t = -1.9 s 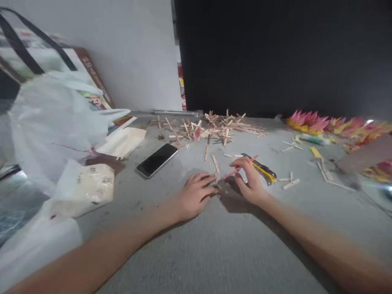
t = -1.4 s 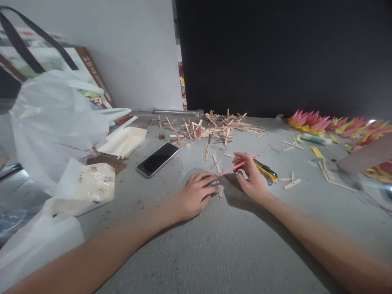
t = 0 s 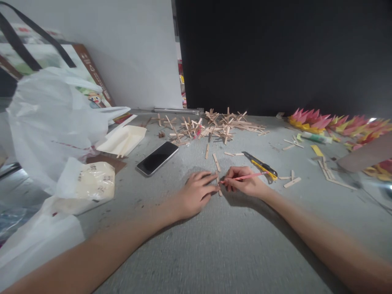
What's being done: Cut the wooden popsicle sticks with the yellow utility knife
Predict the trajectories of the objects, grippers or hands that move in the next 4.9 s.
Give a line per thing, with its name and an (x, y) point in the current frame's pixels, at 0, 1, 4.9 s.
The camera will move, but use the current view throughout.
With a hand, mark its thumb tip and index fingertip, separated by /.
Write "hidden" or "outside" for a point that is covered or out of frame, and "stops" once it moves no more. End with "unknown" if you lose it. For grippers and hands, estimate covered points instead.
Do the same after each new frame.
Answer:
pink pencil: (245, 177) (246, 177) (240, 163)
left hand: (209, 193)/(220, 192) (209, 193)/(220, 192) (216, 176)/(217, 166)
right hand: (222, 180)/(229, 185) (223, 180)/(230, 184) (233, 164)/(233, 160)

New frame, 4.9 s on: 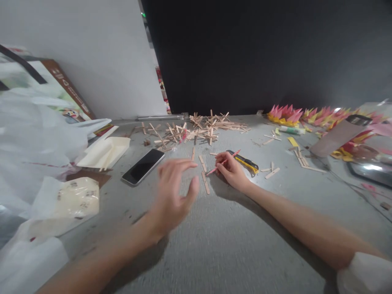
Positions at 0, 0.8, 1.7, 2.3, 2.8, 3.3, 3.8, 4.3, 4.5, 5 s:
pink pencil: (224, 163) (227, 169) (225, 172) (223, 172) (227, 167) (223, 171) stops
left hand: (197, 178)/(198, 168) (207, 195)/(205, 185) (208, 197)/(198, 169) (208, 197)/(200, 171) stops
right hand: (217, 164)/(217, 160) (212, 174)/(212, 176) (208, 183)/(212, 185) (209, 183)/(212, 186) (209, 178)/(213, 179) (207, 183)/(213, 184) stops

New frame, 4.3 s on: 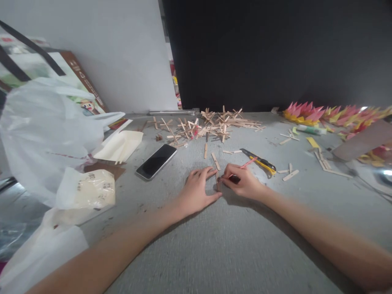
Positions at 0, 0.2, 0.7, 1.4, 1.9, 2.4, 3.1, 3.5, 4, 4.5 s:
left hand: (220, 194)/(215, 169) (220, 195)/(215, 169) (220, 194)/(215, 169) (214, 184)/(212, 185) (214, 184)/(216, 186) stops
right hand: (222, 180)/(230, 183) (222, 179)/(229, 182) (222, 180)/(229, 183) (224, 171)/(226, 173) (222, 179)/(228, 180) stops

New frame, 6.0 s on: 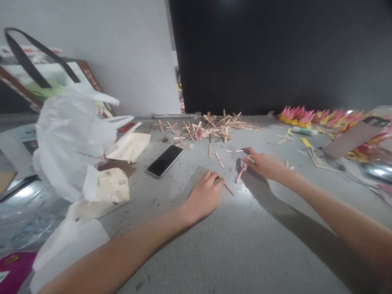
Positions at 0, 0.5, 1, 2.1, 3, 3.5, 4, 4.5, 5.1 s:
yellow and black utility knife: (252, 158) (261, 155) (264, 166) (247, 193) (239, 193) (233, 194) (233, 194) (253, 175) (248, 181)
wooden popsicle stick: (226, 187) (225, 190) (229, 189) (230, 199) (231, 199) (228, 198) (228, 198) (221, 172) (233, 174)
left hand: (220, 188)/(225, 185) (233, 198)/(230, 186) (228, 194)/(226, 194) (225, 193)/(227, 183) (225, 194)/(227, 183) (212, 178)/(221, 175) (209, 171)/(215, 169) (207, 172)/(209, 162) (236, 175)/(230, 162)
right hand: (245, 159)/(246, 154) (265, 157)/(266, 155) (262, 168)/(263, 170) (250, 192)/(237, 192) (251, 193)/(245, 195) (245, 194)/(247, 197) (241, 196)/(244, 195) (255, 178)/(245, 169) (251, 184)/(241, 171)

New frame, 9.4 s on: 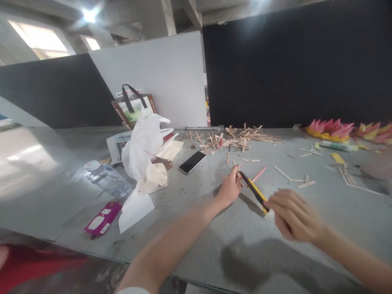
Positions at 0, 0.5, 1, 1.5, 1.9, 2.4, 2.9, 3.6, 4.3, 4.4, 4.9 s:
yellow and black utility knife: (255, 191) (255, 188) (257, 188) (257, 187) (258, 186) (259, 186) (260, 187) (261, 187) (263, 189) (264, 189) (268, 192)
left hand: (240, 176)/(243, 170) (240, 174)/(240, 167) (244, 176)/(240, 163) (243, 174)/(241, 164) (242, 175)/(241, 165) (241, 176)/(239, 164) (242, 177)/(238, 162) (241, 176)/(243, 164) (245, 179)/(243, 165) (245, 179)/(244, 165) (247, 182)/(246, 167)

